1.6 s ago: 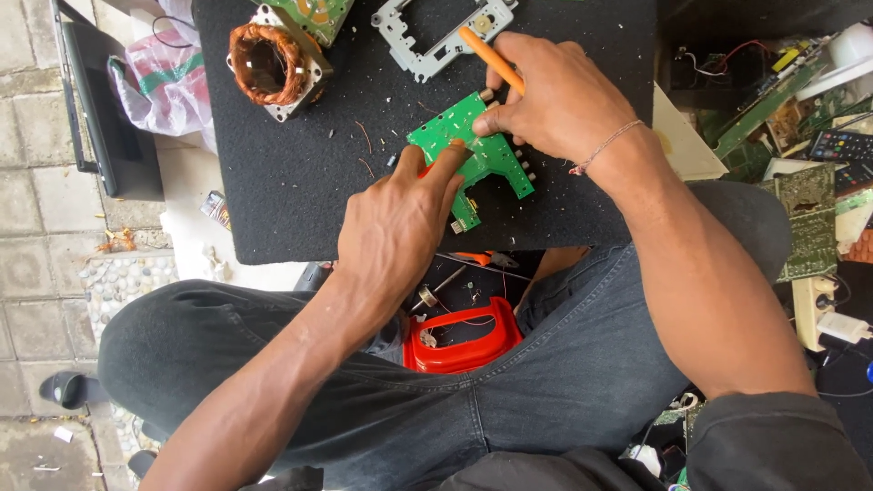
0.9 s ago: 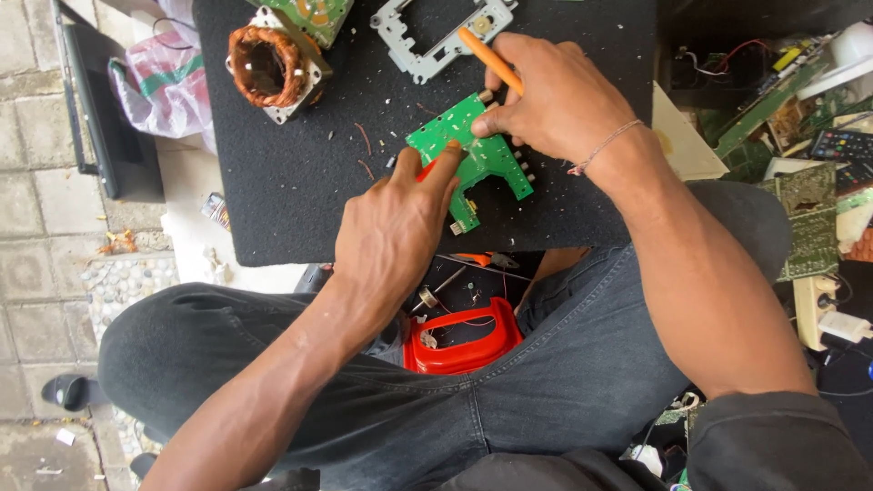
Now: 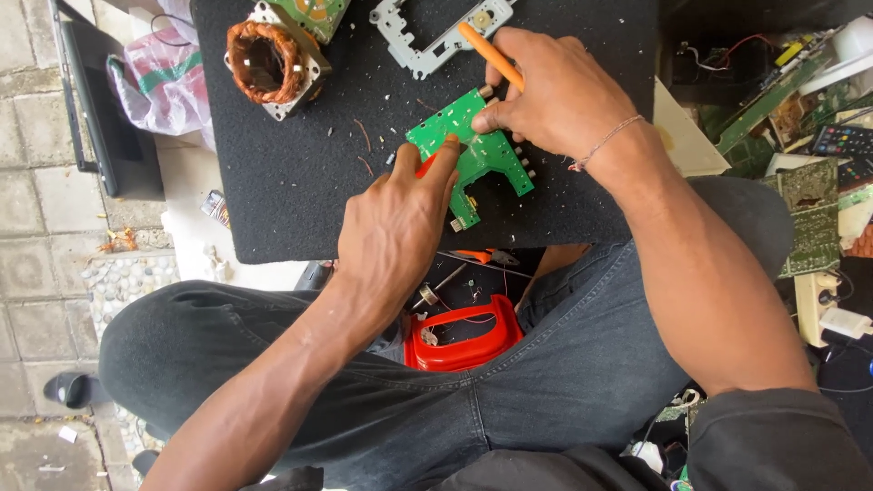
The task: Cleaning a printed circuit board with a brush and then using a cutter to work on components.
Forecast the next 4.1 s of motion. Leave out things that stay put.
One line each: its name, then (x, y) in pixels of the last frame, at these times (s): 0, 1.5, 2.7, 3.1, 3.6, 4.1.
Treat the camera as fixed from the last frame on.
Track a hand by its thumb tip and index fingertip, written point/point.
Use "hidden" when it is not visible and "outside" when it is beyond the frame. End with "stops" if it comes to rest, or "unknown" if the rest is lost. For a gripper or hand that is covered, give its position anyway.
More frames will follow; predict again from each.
orange-handled brush: (501, 63) (506, 67) (523, 34) (553, 13) outside outside
red utility cutter: (424, 168) hidden (417, 142) (417, 146) (417, 135) (413, 114)
left hand: (450, 177)/(445, 134) (452, 170)/(449, 136) (436, 148)/(396, 112) (436, 154)/(398, 116) (425, 146)/(391, 128) (445, 127)/(386, 113)
right hand: (486, 124)/(497, 95) (483, 124)/(498, 97) (499, 97)/(513, 66) (521, 62)/(540, 39) outside outside

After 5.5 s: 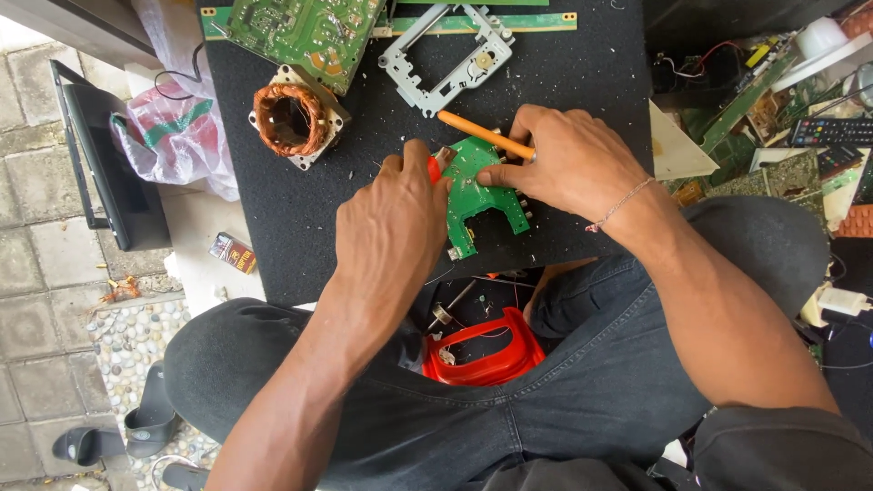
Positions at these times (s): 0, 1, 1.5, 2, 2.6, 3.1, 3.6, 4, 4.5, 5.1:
orange-handled brush: (502, 142) (496, 129) (537, 107) (491, 106) (489, 105) stops
red utility cutter: (435, 170) (443, 196) (440, 197) (442, 193) (435, 204) (434, 205) (426, 196) (419, 189) stops
left hand: (440, 177)/(418, 173) (451, 194)/(454, 159) (447, 194)/(451, 162) (442, 191)/(449, 163) (447, 185)/(446, 163) (452, 180)/(446, 168) (452, 187)/(444, 179) (452, 188)/(441, 181) (451, 188)/(437, 183) (451, 186)/(439, 175)
right hand: (486, 174)/(521, 156) (497, 157)/(504, 126) (560, 130)/(572, 112) (478, 143)/(509, 131) (467, 157)/(499, 141) stops

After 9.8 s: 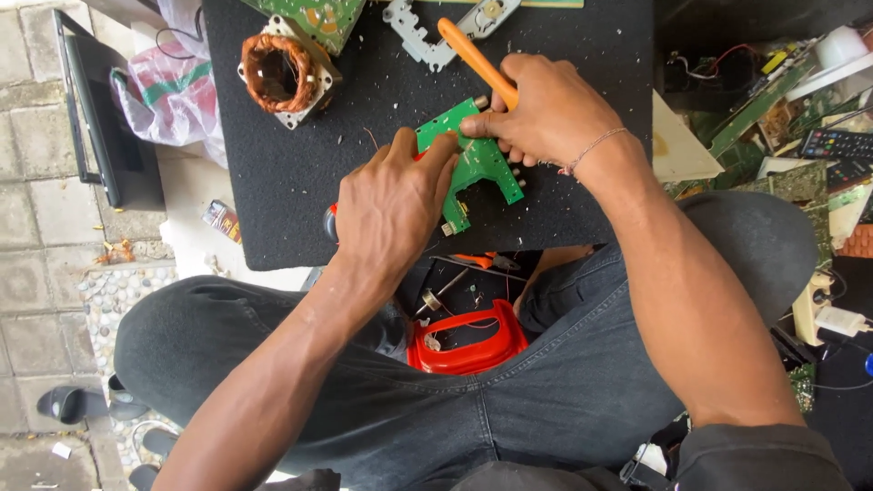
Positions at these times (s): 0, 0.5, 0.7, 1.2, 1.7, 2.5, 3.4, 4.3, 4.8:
red utility cutter: (419, 158) (422, 162) (421, 159) (421, 159) (423, 160) (420, 161) (420, 161) (332, 217) (334, 217)
left hand: (450, 160)/(442, 139) (453, 162)/(446, 144) (449, 161)/(439, 147) (452, 160)/(445, 143) (451, 164)/(442, 150) (447, 165)/(440, 149) (451, 159)/(444, 145) (454, 166)/(440, 158) (452, 162)/(442, 149)

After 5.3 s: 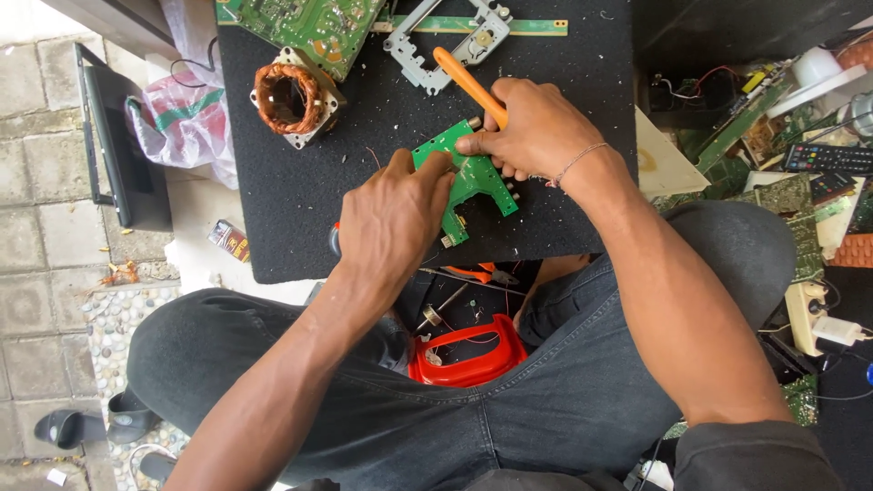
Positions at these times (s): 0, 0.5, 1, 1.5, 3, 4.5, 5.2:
orange-handled brush: (486, 100) (487, 102) (489, 101) (533, 54) (527, 79) (479, 107) (474, 109)
red utility cutter: (337, 230) (400, 159) (400, 163) (401, 162) (415, 261) (423, 194) (419, 181)
left hand: (443, 176)/(434, 169) (420, 148)/(404, 137) (414, 151)/(397, 150) (416, 161)/(399, 150) (455, 186)/(481, 230) (447, 172)/(448, 151) (448, 181)/(451, 154)
right hand: (460, 149)/(492, 137) (470, 167)/(495, 143) (465, 167)/(496, 139) (526, 88)/(548, 88) (500, 146)/(504, 149) (473, 163)/(494, 140) (472, 166)/(486, 142)

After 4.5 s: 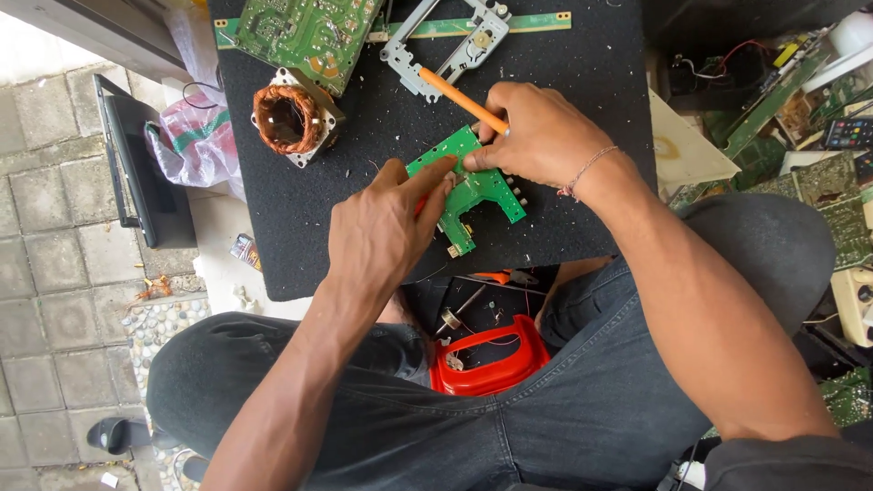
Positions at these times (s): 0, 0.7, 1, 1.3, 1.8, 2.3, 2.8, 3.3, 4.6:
red utility cutter: (421, 205) (417, 191) stops

